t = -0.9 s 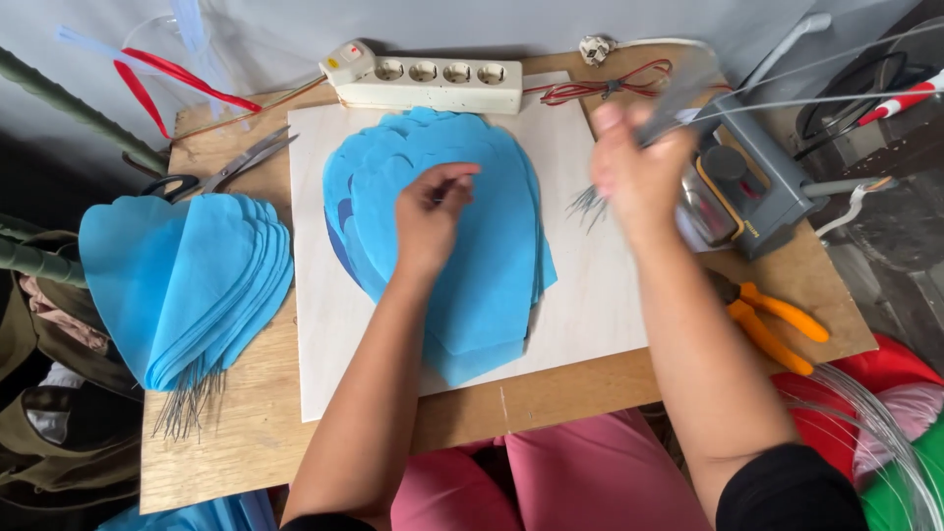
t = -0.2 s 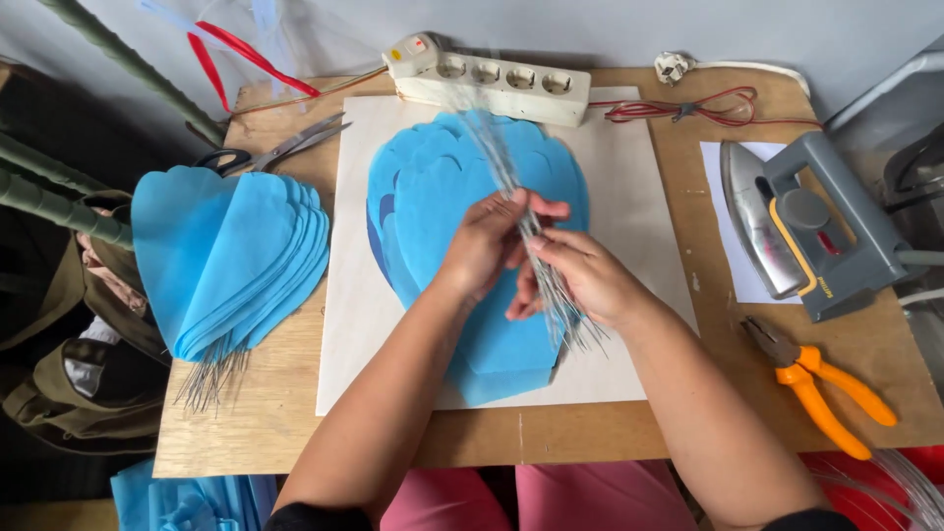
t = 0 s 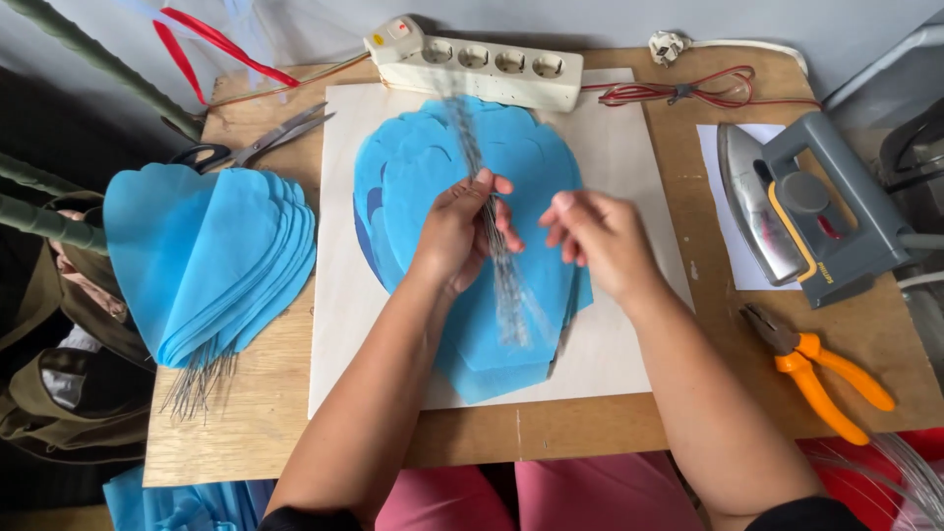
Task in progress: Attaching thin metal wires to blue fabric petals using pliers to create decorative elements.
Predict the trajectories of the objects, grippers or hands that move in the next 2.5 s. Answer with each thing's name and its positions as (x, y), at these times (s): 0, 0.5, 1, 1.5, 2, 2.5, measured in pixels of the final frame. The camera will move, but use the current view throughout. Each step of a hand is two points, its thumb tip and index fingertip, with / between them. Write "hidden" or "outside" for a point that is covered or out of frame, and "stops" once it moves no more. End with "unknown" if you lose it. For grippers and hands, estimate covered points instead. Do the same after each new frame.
bundle of thin metal wires: (485, 214) (539, 223) (539, 222) (466, 209) (510, 208) (537, 210)
single thin metal wire: hidden (577, 184) (597, 178) (667, 211) (577, 242) (582, 289)
left hand: (490, 176)/(510, 190) (550, 220)/(565, 230) (552, 220)/(566, 237) (472, 180)/(487, 200) (520, 203)/(544, 210) (551, 222)/(555, 238)
right hand: (554, 203)/(544, 226) (564, 193)/(564, 206) (566, 192)/(566, 203) (761, 138)/(752, 148) (569, 201)/(575, 204) (556, 198)/(556, 207)

